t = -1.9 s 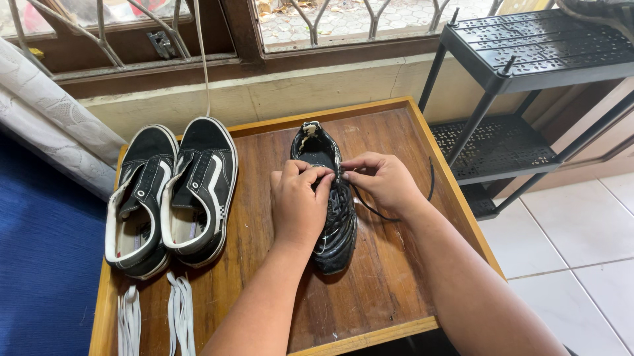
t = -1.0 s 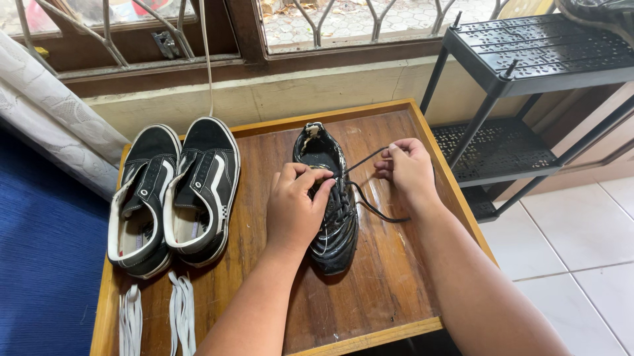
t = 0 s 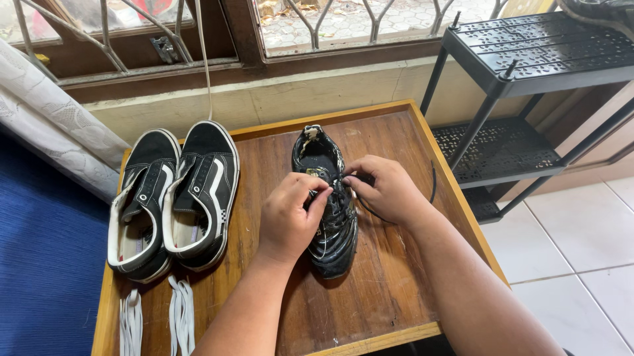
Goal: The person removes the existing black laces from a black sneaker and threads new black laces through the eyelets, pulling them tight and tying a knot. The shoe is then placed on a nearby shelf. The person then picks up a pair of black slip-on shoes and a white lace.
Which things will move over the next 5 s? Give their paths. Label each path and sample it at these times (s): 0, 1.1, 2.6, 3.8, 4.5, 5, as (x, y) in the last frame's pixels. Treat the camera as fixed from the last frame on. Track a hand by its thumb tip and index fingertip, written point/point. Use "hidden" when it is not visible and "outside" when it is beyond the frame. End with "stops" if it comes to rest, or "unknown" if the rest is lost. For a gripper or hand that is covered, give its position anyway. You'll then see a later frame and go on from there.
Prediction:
black shoelace: (353, 188) (353, 191) (355, 192) (351, 202) (362, 178) (360, 179)
left hand: (331, 191)/(323, 186) (324, 196)/(326, 184) (321, 192)/(328, 166) (342, 208)/(344, 195) (335, 199)/(329, 201) (313, 186)/(312, 163)
right hand: (348, 181)/(346, 173) (349, 183)/(347, 176) (352, 176)/(351, 174) (357, 209)/(356, 216) (431, 124)/(418, 121) (376, 162)/(367, 151)

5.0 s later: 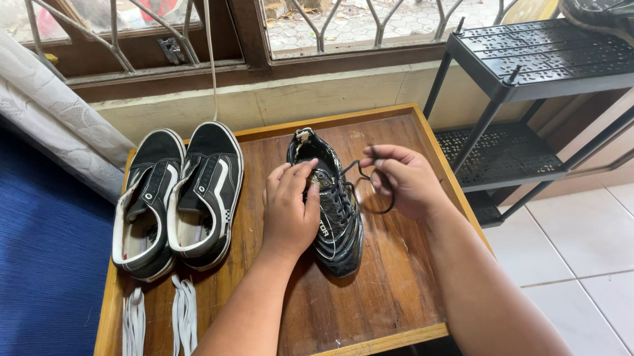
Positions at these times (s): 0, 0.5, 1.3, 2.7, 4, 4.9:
black soccer shoe: (331, 206) (331, 206) (333, 206) (338, 214) (340, 214) (346, 214)
black shoelace: (363, 179) (351, 190) (340, 188) (344, 200) (346, 200) (351, 200)
left hand: (315, 185)/(315, 162) (318, 195)/(325, 175) (324, 195)/(328, 176) (329, 198)/(334, 180) (332, 200)/(336, 180) (344, 202)/(342, 180)
right hand: (378, 162)/(369, 152) (357, 173)/(348, 168) (344, 180)/(343, 172) (346, 184)/(351, 187) (344, 181)/(339, 187) (348, 176)/(346, 190)

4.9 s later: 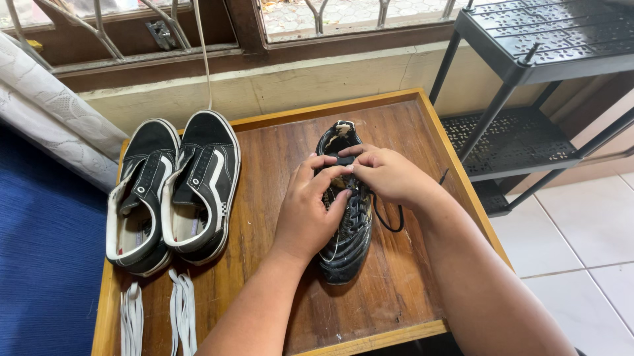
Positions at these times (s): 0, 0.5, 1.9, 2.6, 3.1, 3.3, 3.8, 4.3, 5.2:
left hand: (349, 195)/(347, 172) (348, 196)/(345, 173) (348, 196)/(344, 175) (347, 198)/(340, 187) (331, 176)/(326, 172) (347, 195)/(336, 178) (347, 195)/(340, 188) (349, 197)/(338, 177) (326, 172)/(322, 164)
right hand: (354, 167)/(351, 182) (354, 176)/(360, 189) (352, 175)/(356, 189) (353, 180)/(355, 191) (368, 157)/(350, 180) stops

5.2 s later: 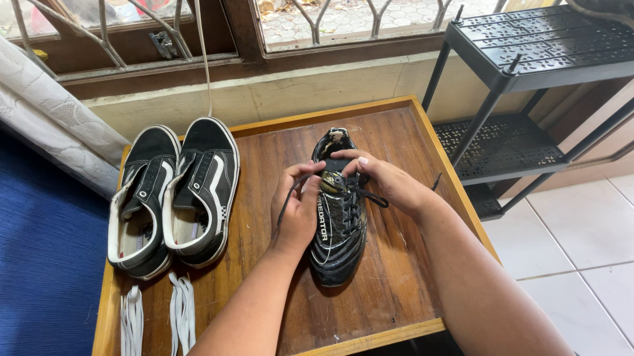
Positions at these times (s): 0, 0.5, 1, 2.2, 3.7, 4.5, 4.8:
black soccer shoe: (338, 208) (338, 207) (339, 207) (335, 210) (329, 206) (324, 183) (324, 183)
black shoelace: (352, 192) (351, 193) (350, 195) (350, 194) (341, 186) (350, 179) (352, 179)
left hand: (319, 177)/(315, 169) (316, 177)/(314, 171) (310, 173)/(308, 171) (331, 189)/(302, 161) (313, 175)/(313, 175) (374, 245)/(406, 234) (350, 194)/(352, 192)
right hand: (360, 159)/(344, 182) (359, 159)/(344, 183) (365, 182)/(348, 183) (383, 147)/(382, 155) (367, 151)/(365, 155) (435, 115)/(422, 106) (370, 169)/(364, 168)

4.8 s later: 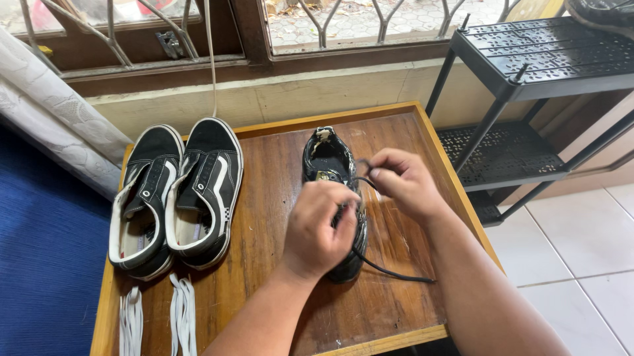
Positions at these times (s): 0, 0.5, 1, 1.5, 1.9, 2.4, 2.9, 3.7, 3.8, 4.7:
black soccer shoe: (335, 179) (335, 179) (350, 212) (338, 208) (339, 210) (342, 211) stops
black shoelace: (357, 182) (341, 202) (350, 208) (340, 202) stops
left hand: (356, 198)/(358, 195) (307, 180)/(320, 183) (347, 197)/(342, 203) (322, 183)/(331, 171) (327, 186)/(335, 174) (333, 189)/(332, 178) stops
right hand: (373, 173)/(367, 171) (353, 203)/(346, 200) (345, 189)/(339, 188) (348, 176)/(345, 170) (349, 183)/(344, 178) (347, 183)/(345, 184) (344, 183)/(339, 185) (347, 183)/(345, 176) (350, 184)/(351, 177) (346, 184)/(341, 183)

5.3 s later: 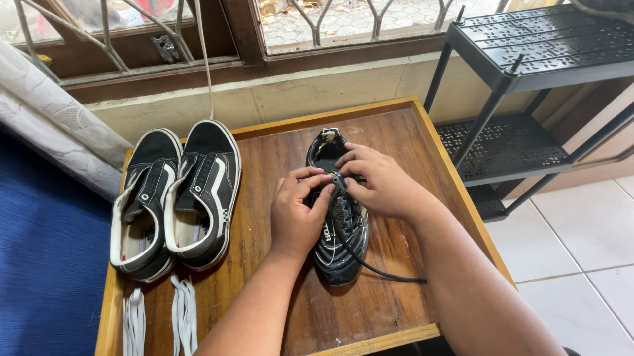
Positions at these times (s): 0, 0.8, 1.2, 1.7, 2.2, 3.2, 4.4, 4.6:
black shoelace: (341, 199) (339, 198) (339, 197) (340, 195) (340, 195) (338, 194) (323, 189) (322, 189)
left hand: (332, 187)/(329, 177) (326, 181)/(322, 178) (330, 185)/(327, 177) (331, 184)/(328, 177) (329, 182)/(327, 174) (331, 186)/(328, 176) (291, 170)/(298, 205) (296, 175)/(304, 211)
right hand: (348, 181)/(345, 179) (343, 183)/(337, 179) (343, 182)/(338, 177) (365, 161)/(337, 173) (362, 161)/(338, 175) (360, 162)/(338, 175) (349, 202)/(329, 190) (340, 210)/(332, 203)

